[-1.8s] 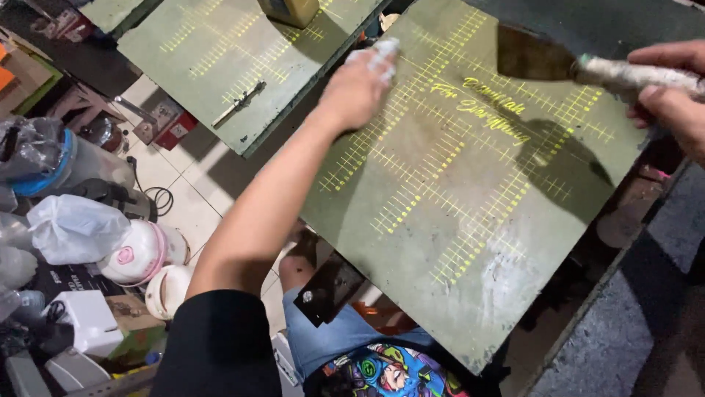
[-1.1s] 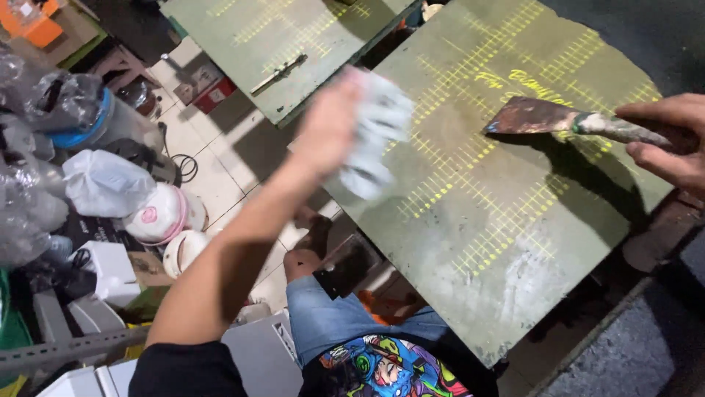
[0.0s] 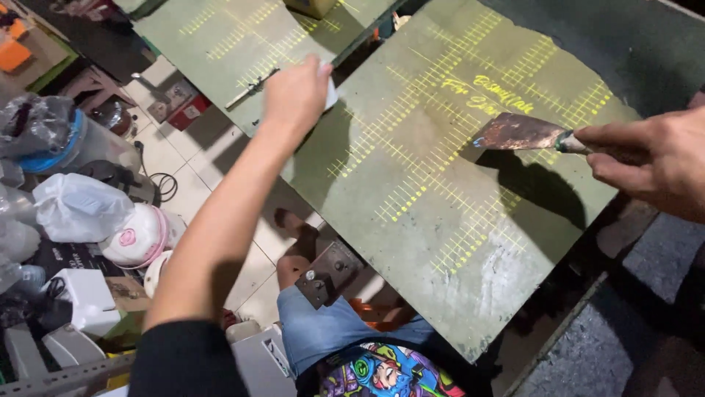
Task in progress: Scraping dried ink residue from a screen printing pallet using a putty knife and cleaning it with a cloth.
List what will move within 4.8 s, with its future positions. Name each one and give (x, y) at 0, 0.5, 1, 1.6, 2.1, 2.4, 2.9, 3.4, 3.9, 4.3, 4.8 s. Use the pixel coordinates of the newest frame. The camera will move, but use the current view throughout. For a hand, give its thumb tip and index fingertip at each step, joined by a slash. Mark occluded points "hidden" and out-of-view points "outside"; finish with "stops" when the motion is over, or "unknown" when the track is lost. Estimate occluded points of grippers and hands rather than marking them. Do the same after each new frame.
rusty putty knife: (554, 139) (539, 140) (541, 123) (524, 128) (474, 82) (440, 72) (430, 55) (402, 10) outside (525, 24) (523, 66)
pale gray cloth: (327, 90) (343, 152) (344, 152) (345, 156) (344, 149) (341, 151) (300, 157) (274, 198) (414, 140) (337, 66) (416, 213)
left hand: (330, 70)/(322, 78) (351, 169)/(356, 149) (349, 171)/(353, 150) (352, 168)/(353, 149) (351, 163)/(353, 145) (346, 160)/(351, 147) (287, 151)/(298, 144) (250, 182)/(263, 175) (423, 178)/(434, 147) (340, 77)/(335, 83) (398, 212)/(403, 220)
right hand: (589, 158)/(579, 133) (555, 159)/(543, 135) (557, 139)/(545, 118) (540, 145)/(535, 123) (488, 98)/(488, 95) (459, 90)/(468, 84) (440, 68)/(448, 64) (420, 19)/(417, 12) (548, 9)/outside (571, 40)/(584, 48) (589, 78)/(580, 43)

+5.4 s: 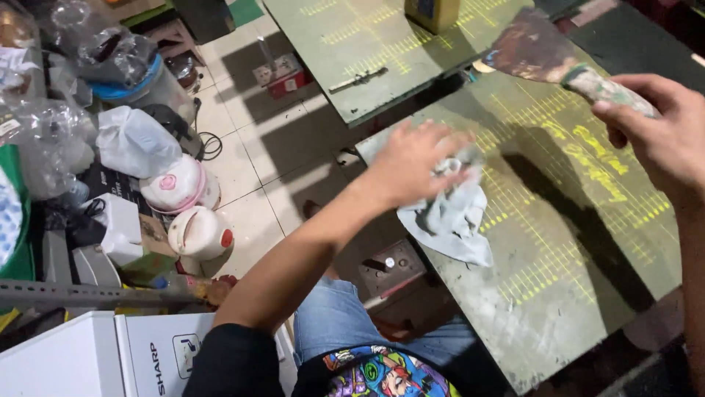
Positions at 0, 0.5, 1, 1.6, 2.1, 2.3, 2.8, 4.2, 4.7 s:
rusty putty knife: (566, 73) (543, 105) (550, 107) (515, 159) (519, 147) (525, 140) (624, 57) hidden hidden
pale gray cloth: (449, 210) (446, 209) (446, 209) (446, 209) (446, 209) (446, 209) (446, 209) (524, 238) (537, 330)
ink-stained wooden stick: (358, 79) (360, 78) (398, 100) (419, 131) (440, 163) (459, 162) (400, 79) (395, 89) (395, 89)
left hand: (464, 175)/(466, 135) (344, 88)/(344, 84) (370, 97)/(375, 106) (417, 127)/(416, 139) (424, 147)/(414, 155) (425, 153)/(417, 161) (374, 87)/(374, 92) (505, 286)/(537, 270) outside
right hand: (595, 108)/(600, 93) (589, 129)/(567, 134) (587, 150)/(552, 133) (555, 174)/(558, 145) (558, 167)/(565, 136) (569, 156)/(571, 131) (640, 94)/(656, 79) unknown

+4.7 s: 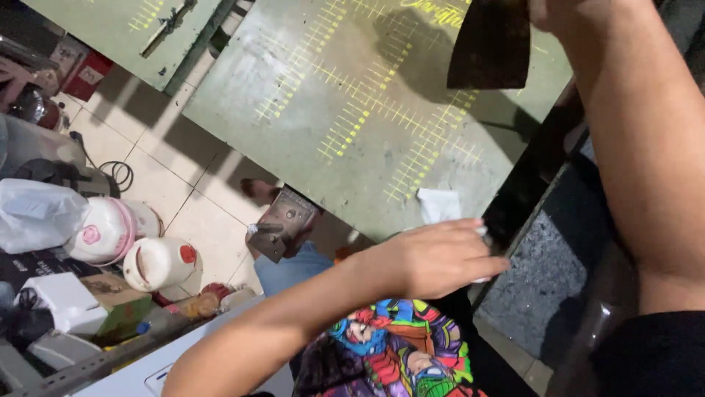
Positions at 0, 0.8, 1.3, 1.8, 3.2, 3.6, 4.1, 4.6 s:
rusty putty knife: hidden (348, 45) (347, 75) (372, 70) (304, 135) (294, 140) (284, 142) (284, 148)
pale gray cloth: (443, 214) (230, 90) (239, 83) (248, 80) (226, 93) (223, 89) (208, 103) (205, 110)
left hand: (490, 268)/(508, 252) (263, 89)/(267, 71) (269, 95)/(266, 75) (265, 94)/(264, 78) (266, 83)/(254, 80) (268, 87)/(260, 70) (285, 117)/(294, 96) (303, 119)/(296, 92)

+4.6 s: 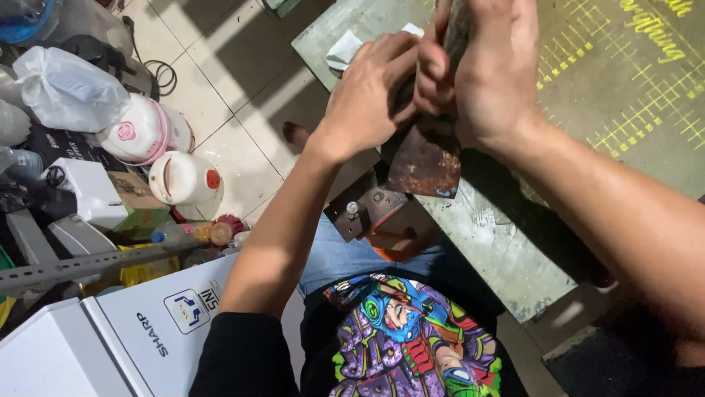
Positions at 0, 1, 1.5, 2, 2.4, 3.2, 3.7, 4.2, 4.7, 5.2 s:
rusty putty knife: (432, 128) (466, 175) (488, 146) (612, 90) (615, 103) (533, 164) (549, 161) (565, 196) (582, 171) (600, 185)
pale gray cloth: (355, 51) (382, 66) (393, 56) (397, 64) (394, 67) stops
left hand: (425, 92)/(434, 59) (425, 89)/(434, 63) (423, 86)/(434, 59) (424, 76)/(429, 59) stops
right hand: outside/(447, 41) (506, 9)/(469, 71) (514, 10)/(474, 87) outside/(686, 11) outside/(657, 38) (628, 4)/(548, 69) (591, 19)/(535, 80) (582, 60)/(554, 117) (686, 8)/(594, 85) (685, 38)/(605, 106)

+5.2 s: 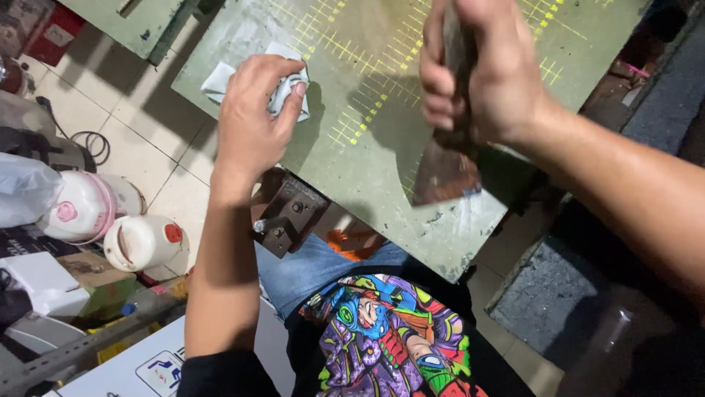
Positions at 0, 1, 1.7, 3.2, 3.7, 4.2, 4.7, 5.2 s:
rusty putty knife: (449, 143) (427, 172) (431, 174) (473, 200) (481, 236) (469, 237) (471, 228) (466, 233)
pale gray cloth: (273, 88) (263, 97) (336, 156) (382, 162) (369, 144) (354, 147) (350, 151) (359, 150)
left hand: (300, 87)/(300, 72) (271, 71)/(281, 70) (339, 160)/(333, 128) (408, 193)/(416, 154) (422, 199)/(418, 148) (406, 205)/(411, 150) (404, 196)/(416, 174) (409, 200)/(416, 166)
right hand: (451, 5)/(432, 75) (408, 31)/(400, 105) (406, 24)/(397, 90) (502, 79)/(461, 150) (467, 131)/(440, 179) (432, 125)/(428, 176) (390, 151)/(411, 163) (395, 152)/(413, 167)

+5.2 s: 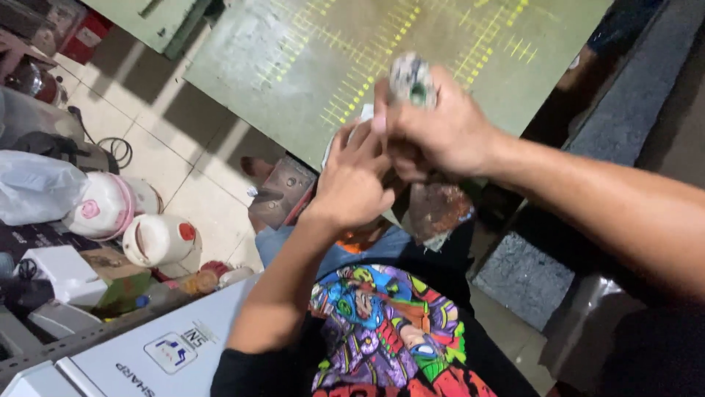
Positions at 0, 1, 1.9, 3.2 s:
rusty putty knife: (434, 187) (438, 175) (436, 190) (436, 222)
pale gray cloth: (350, 130) (352, 121) (344, 130) (373, 120)
left hand: (398, 178)/(405, 145) (403, 172)/(408, 140) (403, 172)/(405, 139) (399, 201)/(403, 128)
right hand: (369, 112)/(385, 127) (379, 103)/(398, 110) (369, 130)/(386, 139) (365, 189)/(373, 189)

